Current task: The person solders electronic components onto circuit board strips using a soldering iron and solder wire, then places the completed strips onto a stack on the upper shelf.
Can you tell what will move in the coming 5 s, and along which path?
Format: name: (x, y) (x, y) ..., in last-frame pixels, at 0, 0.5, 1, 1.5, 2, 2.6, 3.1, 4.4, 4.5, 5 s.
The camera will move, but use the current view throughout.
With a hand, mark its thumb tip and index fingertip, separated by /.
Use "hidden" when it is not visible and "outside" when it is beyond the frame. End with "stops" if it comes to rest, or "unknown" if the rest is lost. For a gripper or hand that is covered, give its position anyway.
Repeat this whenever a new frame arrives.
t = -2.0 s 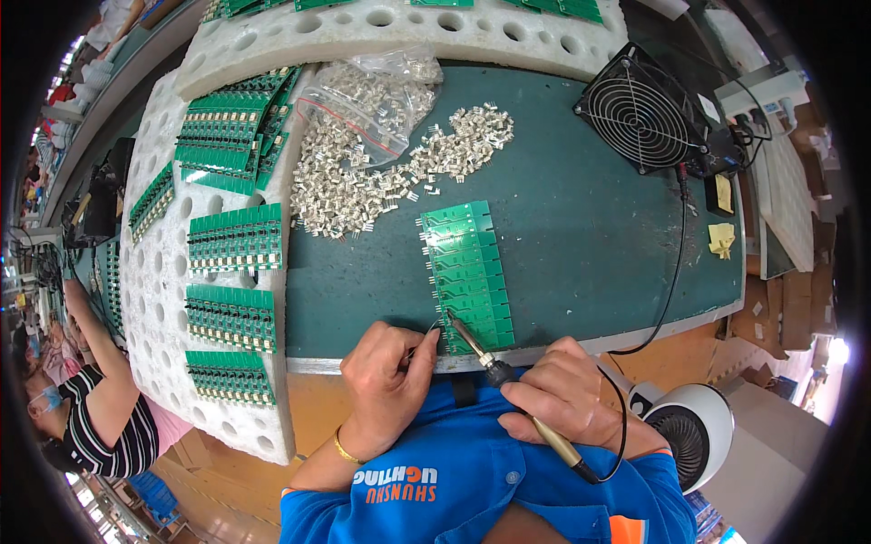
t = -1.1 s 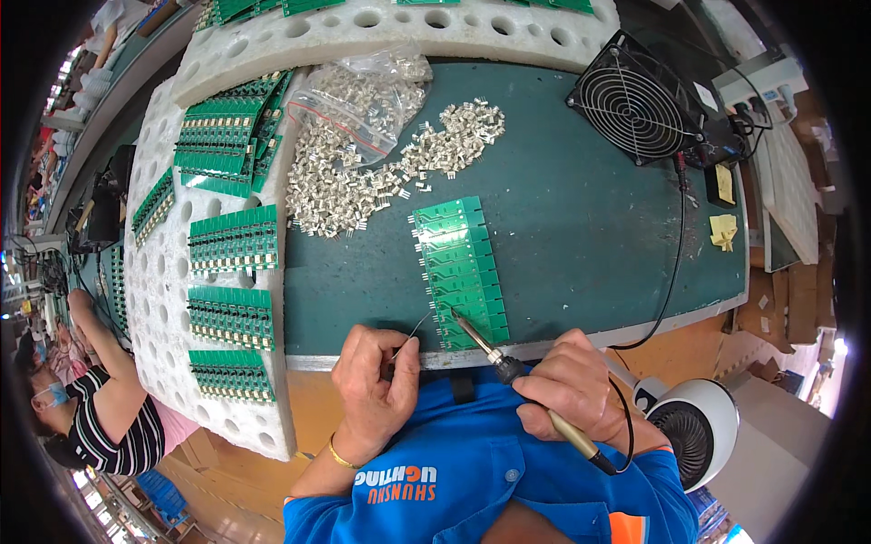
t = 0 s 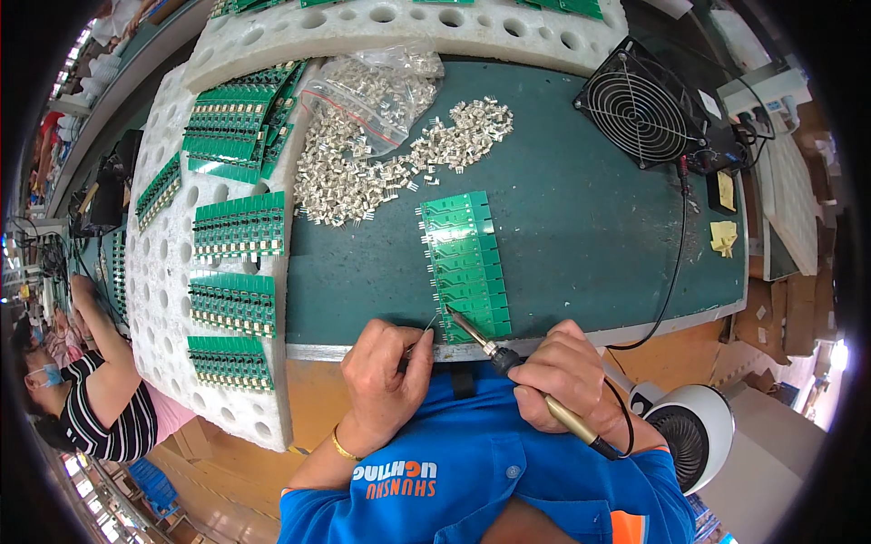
right hand: (508, 385)/(514, 373) (509, 384)/(515, 372) (509, 386)/(515, 375) (503, 398)/(510, 382) (497, 406)/(507, 387) (506, 395)/(511, 382) (509, 392)/(512, 381) stops

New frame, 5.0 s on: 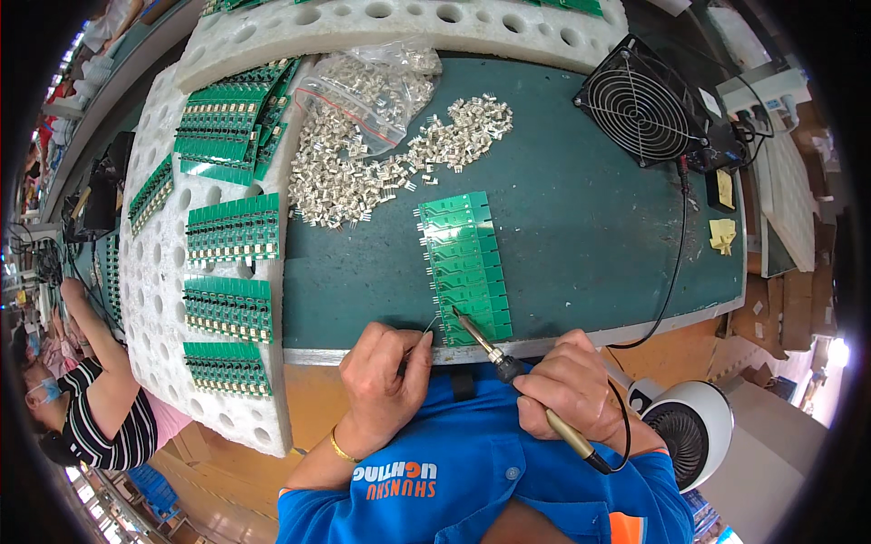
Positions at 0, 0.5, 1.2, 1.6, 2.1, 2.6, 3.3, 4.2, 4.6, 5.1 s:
soldering iron with gold handle: (527, 388) (541, 380) (565, 337) (559, 350) (559, 391) (545, 397) (534, 393) stops
thin solder wire: (427, 328) (413, 331) (408, 339) (382, 336) (393, 344) (428, 346) stops
left hand: (426, 337)/(420, 343) (413, 339)/(404, 347) (393, 347)/(390, 349) (380, 348)/(374, 347) (387, 356)/(380, 362) (419, 359)/(410, 368) (423, 355)/(416, 368) stops
right hand: (513, 393)/(517, 381) (525, 385)/(532, 372) (596, 338)/(579, 327) (589, 347)/(573, 338) (561, 389)/(563, 379) (533, 396)/(539, 389) (517, 396)/(524, 386) (513, 394)/(520, 383) (513, 393)/(520, 383) (511, 401)/(519, 387)

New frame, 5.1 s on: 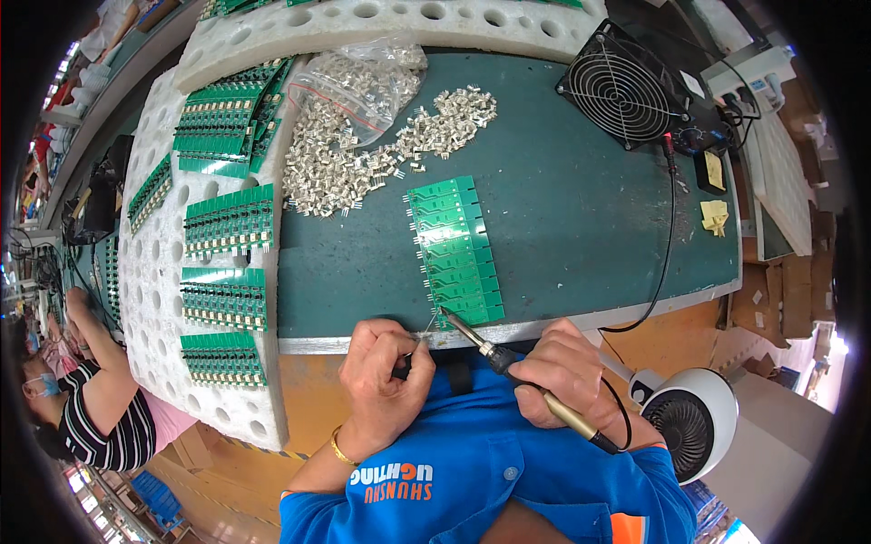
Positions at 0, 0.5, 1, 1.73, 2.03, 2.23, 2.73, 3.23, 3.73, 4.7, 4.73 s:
soldering iron with gold handle: (525, 377) (523, 379) (517, 389) (512, 393) (515, 394) (514, 391) (511, 391) (521, 390) stops
right hand: (507, 385)/(513, 369) (503, 392)/(513, 370) (490, 411)/(507, 378) (488, 429)/(504, 386) (490, 431)/(505, 387) (491, 428)/(506, 385) (488, 427)/(503, 385) (497, 422)/(512, 384) (506, 401)/(515, 384) (509, 393)/(514, 381) (509, 394)/(514, 382)

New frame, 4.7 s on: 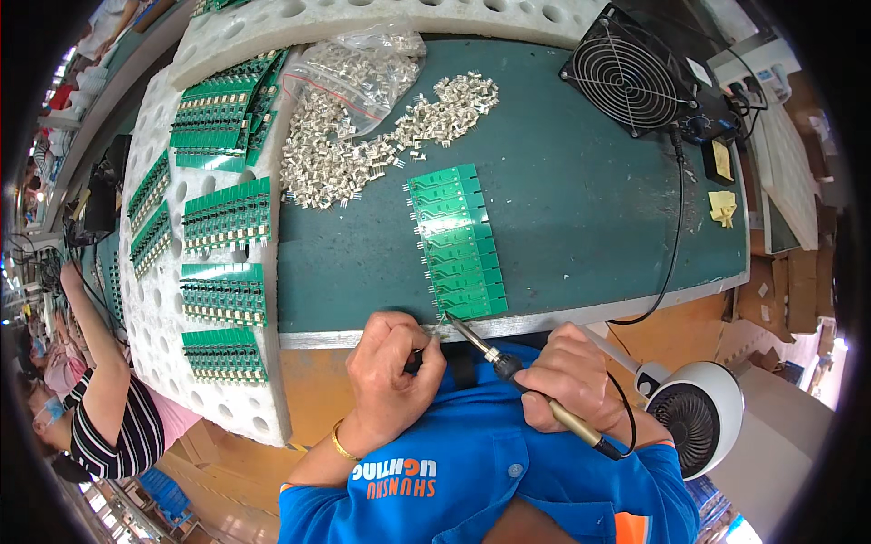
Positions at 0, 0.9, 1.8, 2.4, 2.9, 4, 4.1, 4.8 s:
soldering iron with gold handle: (528, 384) (526, 390) (521, 396) (525, 389) (532, 385) (522, 399) (527, 397) (526, 303)
thin solder wire: (437, 330) (438, 332) (440, 333) (433, 329) (434, 327) (435, 326) (434, 326) (406, 310)
left hand: (432, 339)/(424, 347) (432, 342)/(424, 347) (432, 343)/(424, 349) (431, 339)/(422, 346) (430, 339)/(421, 347) (432, 337)/(423, 343) (431, 337)/(422, 343) (406, 321)/(397, 322)
right hand: (515, 389)/(520, 376) (513, 394)/(519, 383) (501, 411)/(514, 389) (512, 394)/(517, 381) (519, 386)/(524, 377) (500, 412)/(519, 396) (505, 412)/(524, 395) (488, 352)/(502, 335)

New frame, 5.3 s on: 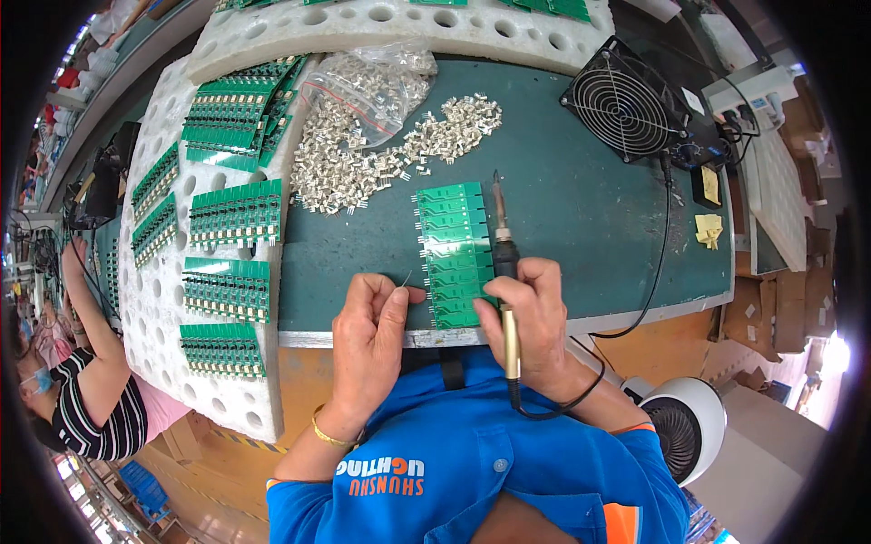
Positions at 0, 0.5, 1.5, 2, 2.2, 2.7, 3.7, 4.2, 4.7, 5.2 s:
soldering iron with gold handle: (506, 275) (574, 211) (563, 138) (564, 136) (562, 137) (557, 139) (563, 155) stops
thin solder wire: (404, 283) (405, 225) (430, 146) (435, 147) (435, 152) (429, 161) (430, 176) (432, 177) (426, 190) (422, 171)
green circuit board strip: (456, 256) (474, 196) (471, 118) (475, 119) (475, 120) (472, 126) (473, 129) (471, 131) (468, 137) (469, 141)
left hand: (400, 289)/(394, 299) (402, 232)/(407, 240) (436, 145)/(446, 149) (437, 151)/(449, 154) (437, 151)/(449, 155) (428, 152)/(445, 160) (469, 190)/(458, 161) (472, 188)/(459, 165) (465, 203)/(456, 175) (427, 176)/(436, 167)
right hand: (483, 301)/(491, 283) (527, 242)/(560, 214) (517, 151)/(543, 128) (519, 155)/(547, 137) (518, 155)/(546, 137) (512, 164)/(542, 144) (513, 178)/(549, 156) stops

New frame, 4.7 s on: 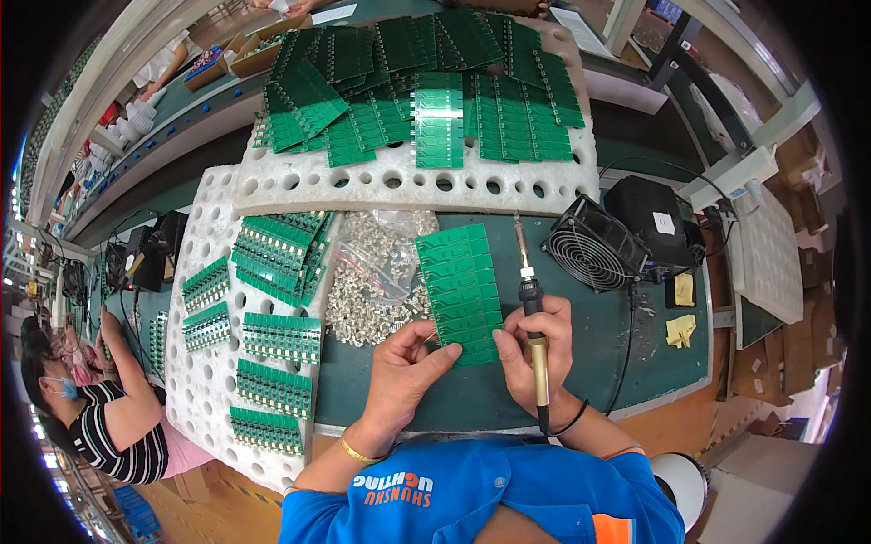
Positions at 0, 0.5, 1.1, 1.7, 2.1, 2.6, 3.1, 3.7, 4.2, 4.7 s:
soldering iron with gold handle: (533, 313) (532, 311) (529, 314) (527, 318) (524, 317) (524, 317) (525, 318) (539, 324) (547, 325) (533, 325)
thin solder wire: (427, 337) (424, 324) (423, 322) (421, 325) (417, 327) (417, 324) (417, 327) (366, 280) hidden hidden
green circuit board strip: (460, 294) (460, 298) (461, 302) (460, 301) (459, 299) (460, 300) (460, 301) (420, 260) (316, 106) (311, 61)
left hand: (455, 348)/(450, 325) (428, 329)/(435, 319) (427, 323)/(436, 323) (426, 324)/(435, 322) (426, 327)/(433, 320) (426, 325)/(433, 320) (427, 326)/(435, 322) (383, 281)/(387, 290) (300, 116)/(303, 123) (278, 73)/(283, 73)
right hand: (493, 332)/(518, 320) (494, 330)/(520, 317) (490, 338)/(517, 323) (490, 337)/(513, 325) (493, 332)/(512, 325) (493, 330)/(512, 325) (494, 331)/(514, 324) (506, 341)/(526, 334) (509, 347)/(533, 340) (502, 340)/(522, 331)

